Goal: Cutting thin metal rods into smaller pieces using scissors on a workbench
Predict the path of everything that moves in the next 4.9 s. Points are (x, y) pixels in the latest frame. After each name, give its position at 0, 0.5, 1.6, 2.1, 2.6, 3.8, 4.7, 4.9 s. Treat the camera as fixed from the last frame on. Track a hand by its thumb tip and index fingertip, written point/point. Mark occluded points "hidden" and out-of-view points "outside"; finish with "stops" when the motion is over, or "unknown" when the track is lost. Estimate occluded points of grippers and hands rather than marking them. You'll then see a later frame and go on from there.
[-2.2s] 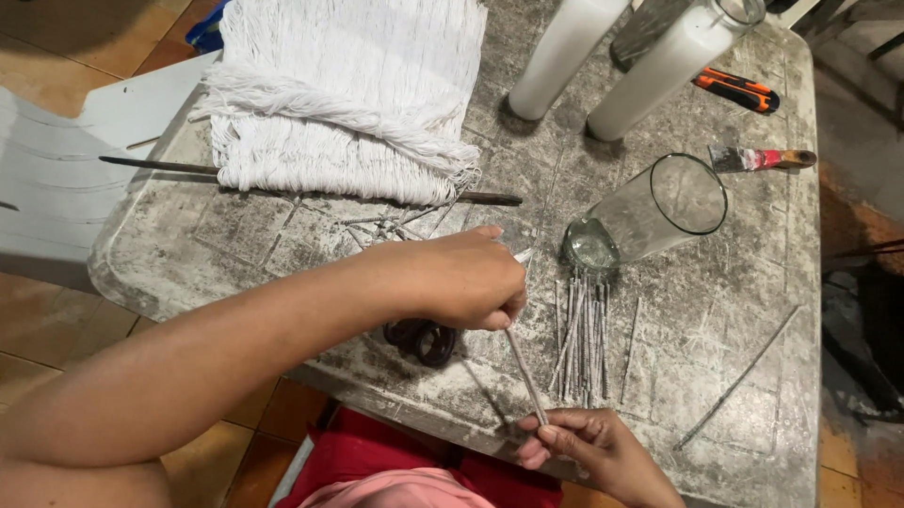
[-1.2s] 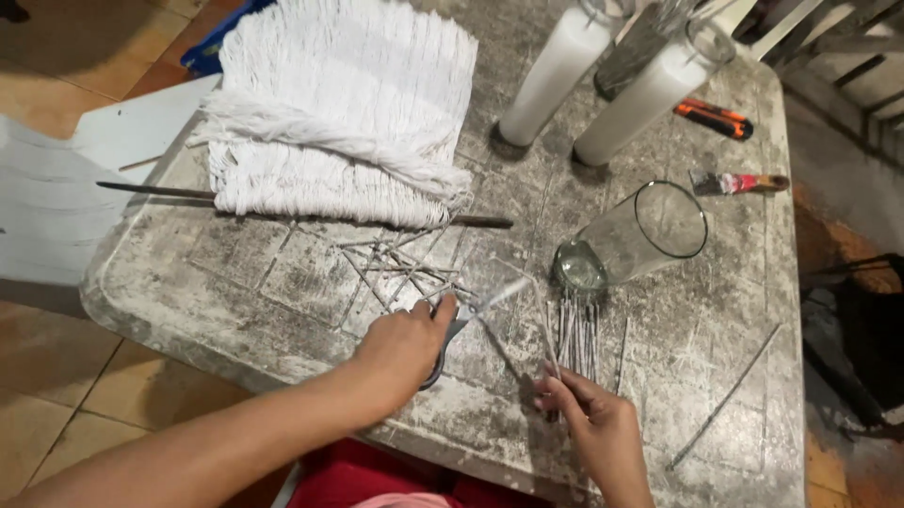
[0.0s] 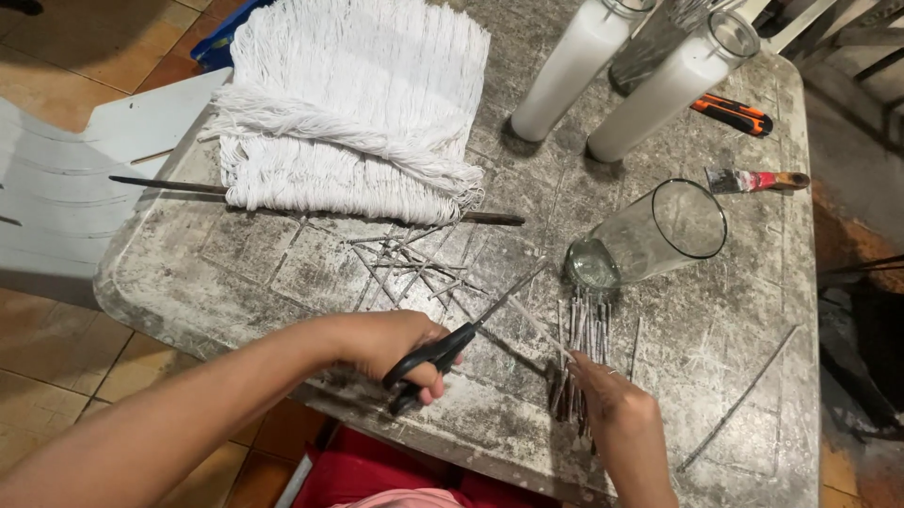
black-handled scissors: (458, 340) (457, 351) (449, 349) (444, 306) stops
short thin gray rod: (544, 332) (534, 338) (558, 335) (587, 333) (627, 347) (578, 383) stops
thin gray rod: (520, 310) (513, 323) (554, 330) (590, 329) (631, 344) (578, 379) stops
left hand: (436, 393)/(455, 373) (447, 389)/(456, 397) (456, 387)/(439, 396) (573, 360)/(571, 323) (614, 445)/(638, 330) (596, 362)/(600, 355) (606, 336)/(616, 338) (608, 341)/(610, 341)
right hand: (581, 376)/(574, 354) (579, 376)/(571, 357) (595, 372)/(584, 349) (567, 390)/(544, 381) (602, 391)/(579, 365) (589, 414)/(569, 397) (562, 426)/(560, 407) (564, 427)/(559, 408)

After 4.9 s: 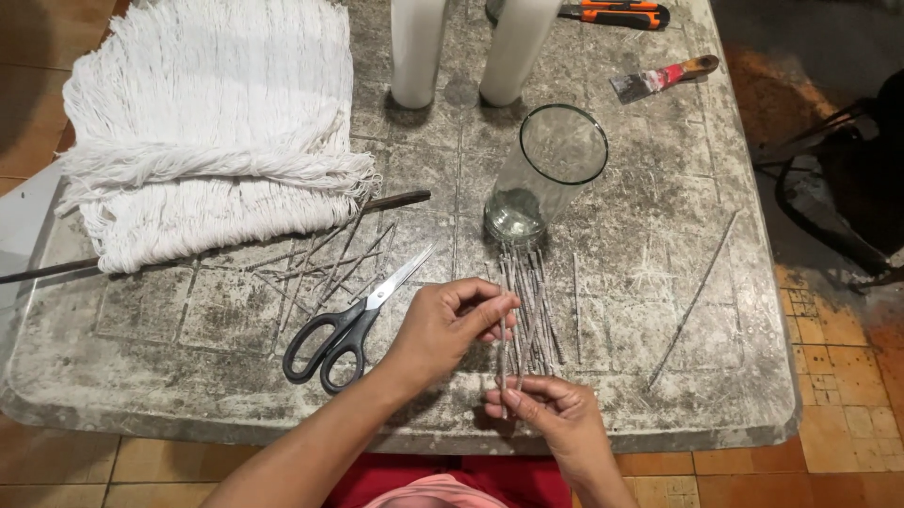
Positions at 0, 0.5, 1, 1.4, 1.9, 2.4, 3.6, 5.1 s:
short thin gray rod: (504, 356) (514, 357) (546, 316) (575, 313) (574, 312) (575, 313) (724, 354) (634, 364)
thin gray rod: (503, 353) (519, 350) (500, 294) (499, 294) (485, 298) (502, 308) hidden hidden
long thin gray rod: (692, 301) (692, 301) (692, 301) (692, 301) (692, 301) (692, 301) (692, 301) (638, 247)
left hand: (508, 306)/(515, 305) (524, 335)/(529, 323) (496, 309)/(501, 312) (494, 308)/(503, 305) (484, 305)/(493, 300) (482, 303)/(491, 289) (560, 371)/(562, 372) (651, 327)/(653, 332)
right hand: (506, 399)/(501, 379) (513, 393)/(508, 376) (553, 374)/(546, 356) (559, 371)/(551, 356) (563, 372)/(555, 356) (563, 373)/(555, 357) (671, 380)/(661, 367) (635, 397)/(613, 372)

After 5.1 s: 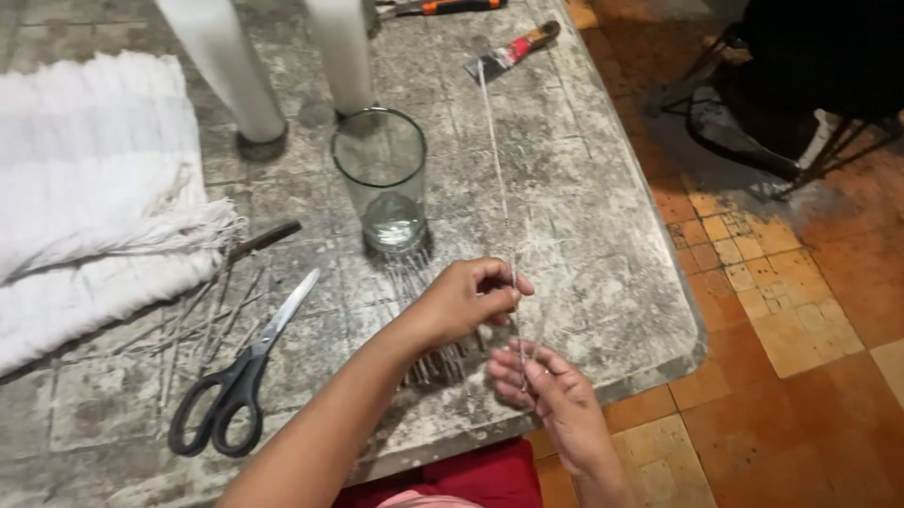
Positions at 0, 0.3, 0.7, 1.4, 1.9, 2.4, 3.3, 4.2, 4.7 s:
black-handled scissors: (250, 361) (250, 361) (250, 361) (250, 361) (250, 361) (250, 361) (250, 361) (238, 367) (212, 406)
short thin gray rod: (518, 332) (470, 340) (410, 345) (359, 332) (340, 377) (343, 378) (351, 375) (375, 325) (370, 314)
long thin gray rod: (503, 219) (470, 228) (402, 202) (305, 232) (286, 325) (295, 336) (307, 343) (345, 296) (332, 269)
left hand: (518, 293)/(523, 298) (467, 307)/(469, 294) (393, 317)/(386, 243) (293, 395)/(216, 250) (261, 352)/(259, 356) (270, 352)/(251, 362) (289, 348)/(291, 345) (186, 432)/(183, 384) (173, 462)/(201, 426)
right hand: (528, 363)/(511, 344) (475, 374)/(453, 354) (421, 366)/(408, 348) (367, 396)/(355, 386) (400, 425)/(383, 408) (401, 423)/(387, 410) (401, 424)/(385, 409) (390, 378)/(382, 359) (392, 351)/(386, 335)

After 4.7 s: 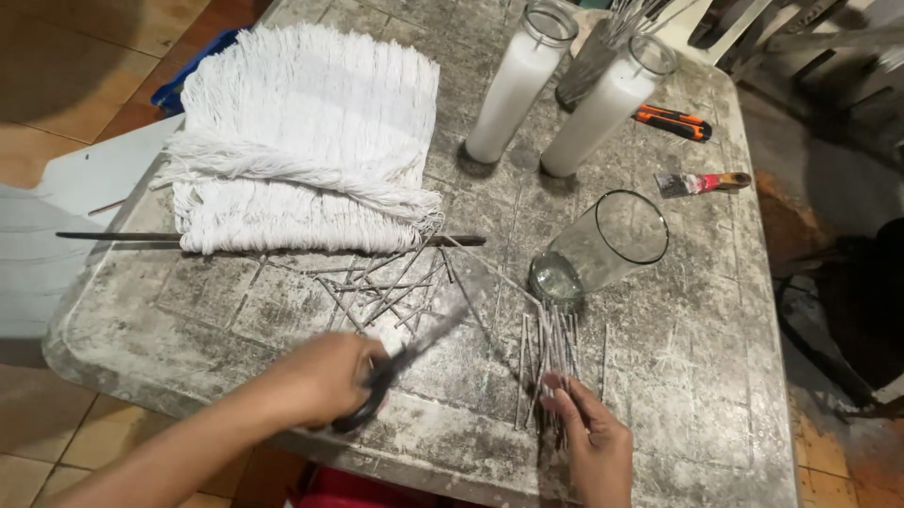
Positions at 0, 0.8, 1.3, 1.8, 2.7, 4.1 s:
black-handled scissors: (395, 364) (460, 375) (466, 349) (427, 353) stops
short thin gray rod: (548, 353) (539, 366) (555, 372) (557, 384) (681, 397) (520, 387)
long thin gray rod: (534, 299) (535, 360) (551, 368) (560, 377) (567, 352) hidden
left hand: (363, 399)/(384, 377) (446, 416)/(459, 412) (439, 403)/(439, 352) (565, 379)/(563, 363) (579, 375)/(574, 351) (521, 360)/(532, 353)
right hand: (559, 395)/(551, 378) (566, 424)/(564, 389) (555, 410)/(542, 401) (546, 420)/(531, 399) (645, 418)/(631, 399) (527, 421)/(503, 408)

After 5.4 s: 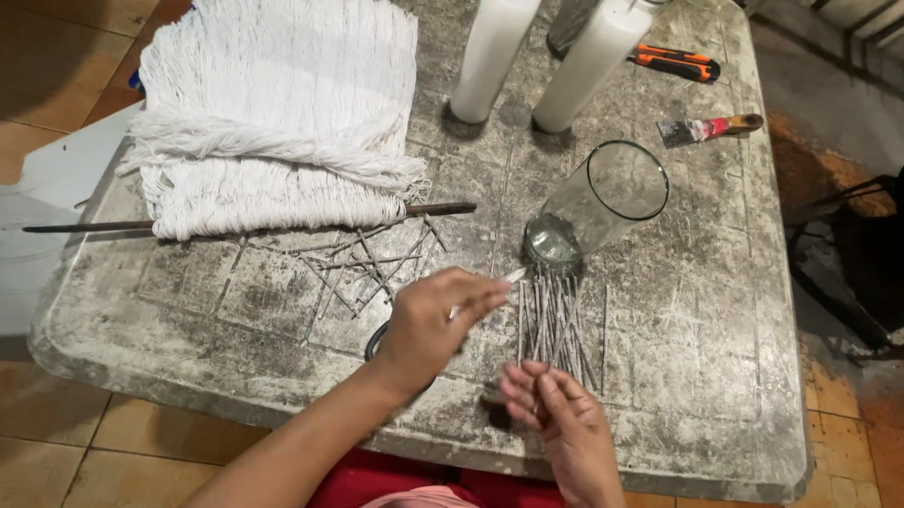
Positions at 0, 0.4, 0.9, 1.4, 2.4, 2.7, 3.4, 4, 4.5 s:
black-handled scissors: (384, 336) (384, 336) (384, 336) (384, 336) (434, 288) (412, 258) (453, 351) stops
short thin gray rod: (520, 332) (500, 335) (520, 333) hidden hidden hidden hidden hidden hidden
bundle of cut gray rods: (557, 332) (557, 332) (557, 332) (557, 332) (576, 325) (613, 323) (660, 331) stops
bunch of gray rod offcuts: (364, 262) (364, 262) (364, 262) (364, 262) (364, 262) (364, 262) (385, 267) (405, 297) (433, 324)
left hand: (495, 299)/(507, 291) (505, 310)/(510, 302) (465, 273)/(475, 260) (530, 338)/(535, 305) (435, 296)/(437, 286) (415, 256)/(420, 237) (370, 245)/(372, 244) (403, 281)/(415, 267) (359, 337)/(348, 282)
right hand: (546, 382)/(524, 367) (510, 384)/(502, 370) (511, 380)/(497, 366) (587, 379)/(583, 354) (562, 353)/(597, 327) (613, 358)/(635, 345) (530, 328)/(544, 299) (417, 348)/(414, 328) (435, 322)/(425, 313)

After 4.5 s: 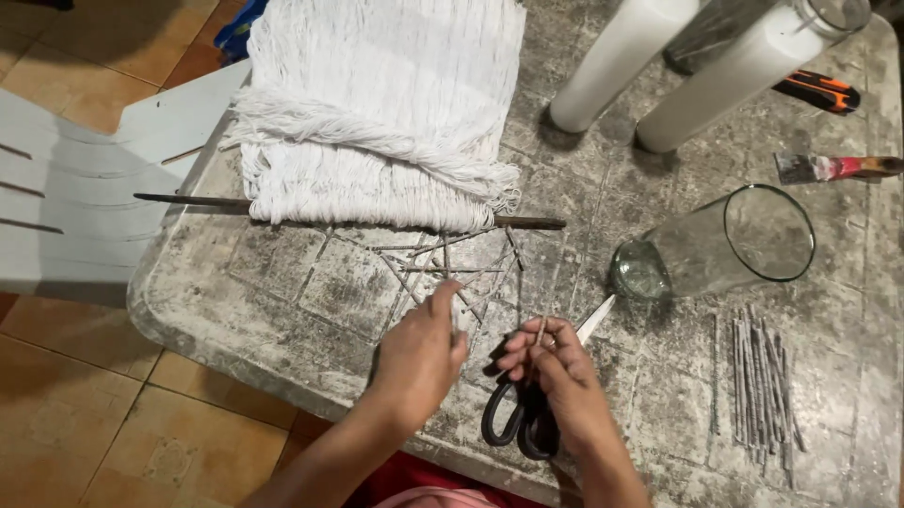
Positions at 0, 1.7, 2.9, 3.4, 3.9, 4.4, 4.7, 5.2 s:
bunch of gray rod offcuts: (537, 346) (568, 333) (562, 326) (512, 336) (537, 331) (569, 330) (537, 349) (535, 354)
right hand: (535, 342)/(524, 330) (588, 348)/(584, 318) (558, 332)/(535, 337) (511, 338)/(485, 322) (529, 347)/(506, 335) (557, 327)/(541, 316) (518, 358)/(500, 357) (515, 367)/(497, 372)

